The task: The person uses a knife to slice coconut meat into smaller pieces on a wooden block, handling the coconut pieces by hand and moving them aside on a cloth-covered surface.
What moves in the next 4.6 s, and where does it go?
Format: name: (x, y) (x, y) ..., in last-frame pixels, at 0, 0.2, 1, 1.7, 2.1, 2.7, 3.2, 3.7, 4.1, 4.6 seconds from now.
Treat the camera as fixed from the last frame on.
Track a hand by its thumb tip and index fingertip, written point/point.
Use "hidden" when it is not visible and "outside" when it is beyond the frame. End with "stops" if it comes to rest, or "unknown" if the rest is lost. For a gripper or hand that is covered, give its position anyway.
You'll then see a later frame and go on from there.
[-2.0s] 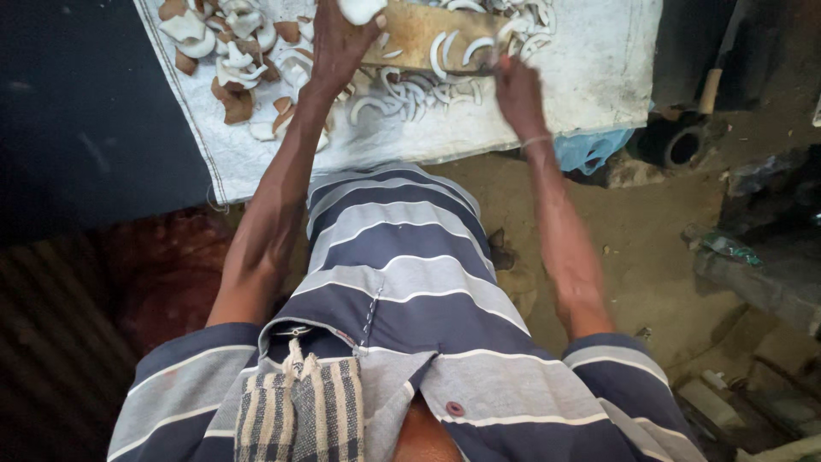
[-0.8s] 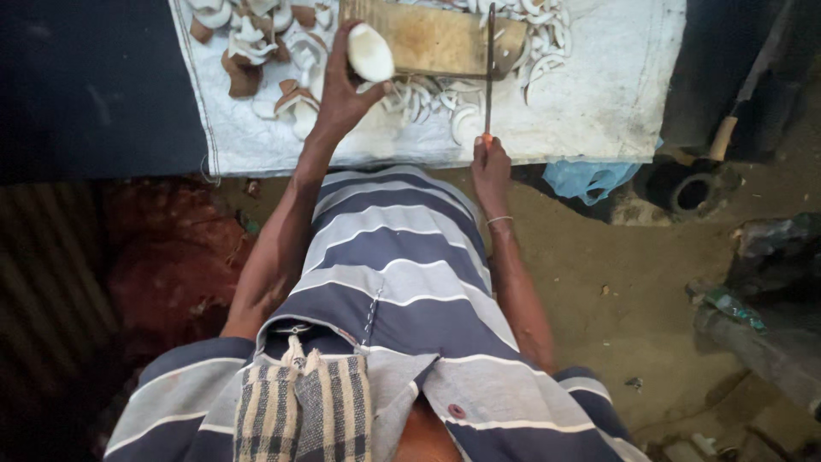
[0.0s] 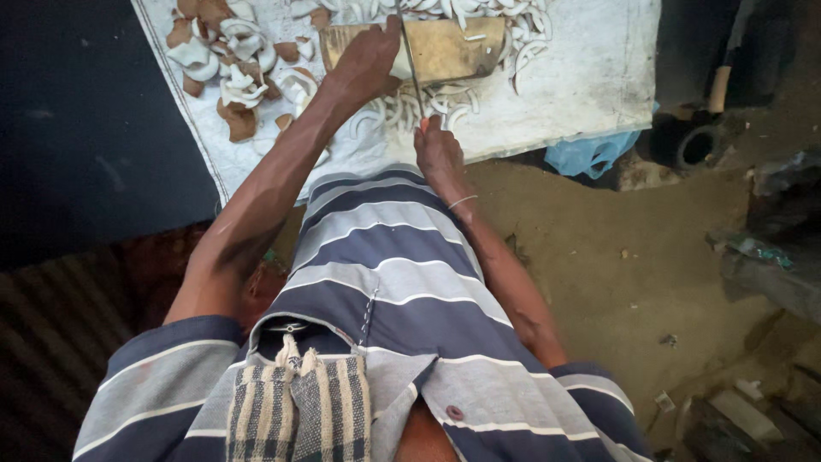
knife with orange handle: (413, 71) (410, 72) (411, 69) (411, 83) (413, 58) (413, 89) (403, 63) (412, 92) (408, 91) (408, 83)
left hand: (395, 83)/(390, 24) (394, 80)/(390, 20) (386, 69)/(388, 15) (385, 74)/(390, 13) (386, 63)/(393, 27) (384, 70)/(393, 24) (389, 62)/(398, 33) (384, 72)/(392, 39) (389, 63)/(393, 43) (384, 75)/(393, 37)
right hand: (414, 128)/(427, 125) (413, 132)/(425, 131) (409, 123)/(420, 126) (409, 142)/(419, 146) (407, 100)/(414, 104) (411, 147)/(421, 150) (403, 101)/(411, 109) (409, 149)/(419, 154) (408, 144)/(418, 149) (405, 133)/(414, 136)

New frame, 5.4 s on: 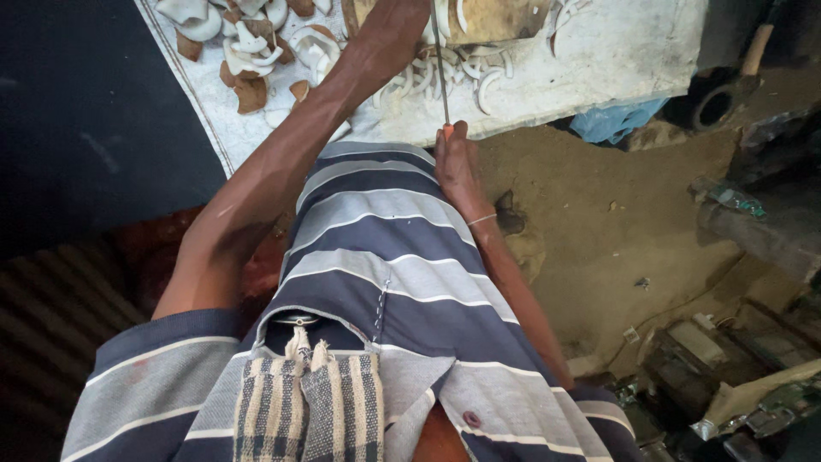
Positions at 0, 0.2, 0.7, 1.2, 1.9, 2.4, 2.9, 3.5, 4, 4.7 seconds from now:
knife with orange handle: (441, 72) (437, 58) (430, 38) (429, 34) (422, 15) (433, 50) (447, 24) (455, 6) (452, 29) (453, 40)
large cupped piece of coconut meat: (427, 28) (425, 24) (419, 13) (410, 9) (415, 9) hidden hidden hidden outside outside
left hand: (414, 38)/(425, 9) (415, 40)/(426, 11) (414, 45)/(416, 6) outside outside unknown
right hand: (437, 131)/(448, 131) (436, 116)/(444, 121) (427, 88)/(441, 90) (426, 96)/(439, 95) (417, 59)/(424, 68) (425, 107)/(436, 110) (458, 74)/(471, 70) (457, 51)/(470, 59) (442, 88)/(443, 95) (446, 106)/(453, 110)

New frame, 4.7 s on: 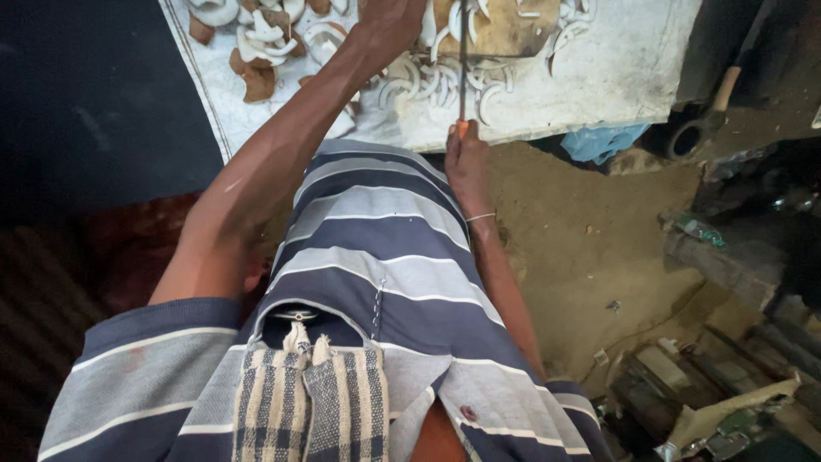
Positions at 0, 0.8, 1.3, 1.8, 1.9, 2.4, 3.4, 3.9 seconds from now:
knife with orange handle: (463, 69) (458, 69) (455, 79) (453, 74) (447, 69) (455, 69) (443, 55) (448, 78)
large cupped piece of coconut meat: (427, 26) (443, 40) (440, 40) (440, 39) (440, 39) (441, 38) hidden hidden
left hand: (422, 5)/(421, 7) (446, 4)/(439, 11) (446, 9)/(439, 26) (444, 15)/(437, 30) (445, 16)/(437, 30) (437, 13)/(429, 27) unknown
right hand: (452, 130)/(457, 134) (442, 125)/(445, 130) (444, 133)/(451, 135) (441, 125)/(450, 129) (440, 115)/(447, 120) (445, 117)/(450, 124) (430, 90)/(435, 94) (435, 128)/(441, 135)

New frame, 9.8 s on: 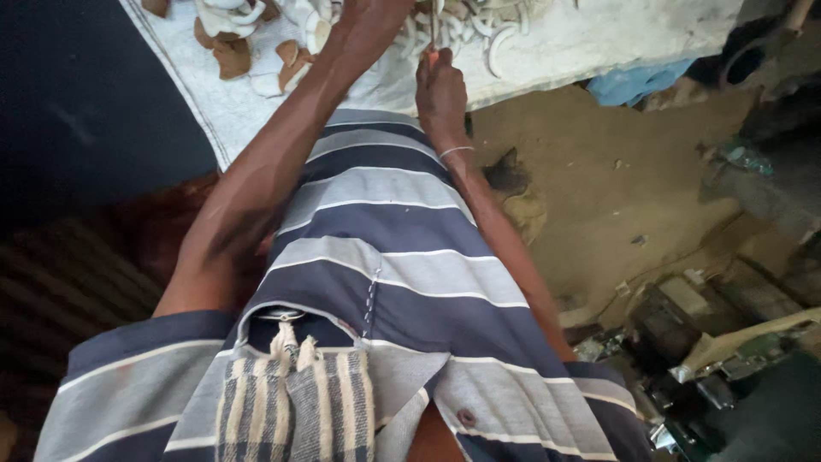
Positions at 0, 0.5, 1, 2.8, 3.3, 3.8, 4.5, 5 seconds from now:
knife with orange handle: (434, 23) (445, 12) (427, 33) (430, 39) (432, 19) (462, 18) outside outside
small chunk of coconut meat: hidden hidden hidden hidden hidden hidden (332, 52) (315, 42)
left hand: (411, 0)/(401, 5) outside outside unknown
right hand: (424, 51)/(433, 55) (431, 75)/(430, 75) (418, 100)/(424, 106) (425, 82)/(435, 91) (423, 51)/(424, 49) (453, 80)/(461, 83) (472, 45)/(476, 76) (497, 44)/(501, 54)

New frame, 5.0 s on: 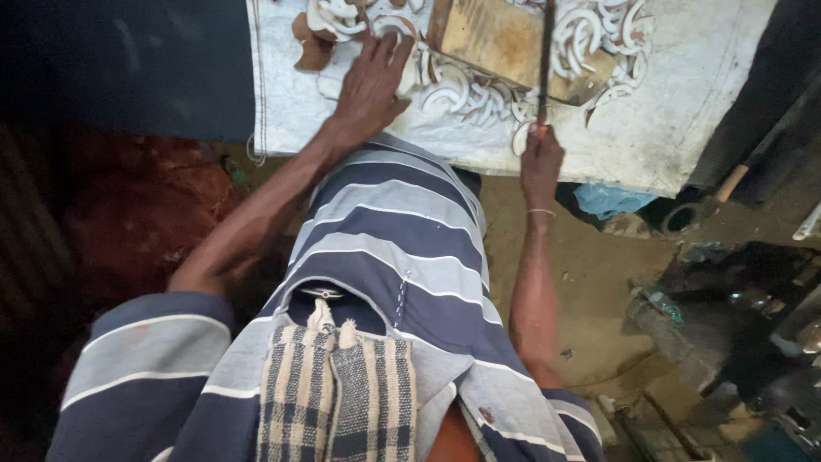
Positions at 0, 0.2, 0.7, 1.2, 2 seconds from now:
knife with orange handle: (546, 64) (572, 72) (507, 92) (500, 86) (485, 83)
small chunk of coconut meat: (407, 71) (412, 68) (490, 48) (485, 48) (480, 48)
bunch of coconut slices: (577, 41) (604, 45) (565, 68) stops
left hand: (403, 104)/(404, 42) (411, 95)/(414, 33) (478, 74)/(503, 9) unknown
right hand: (533, 127)/(532, 137) (540, 127)/(533, 141) (474, 145)/(475, 149) (471, 130)/(474, 137) (465, 128)/(471, 137)

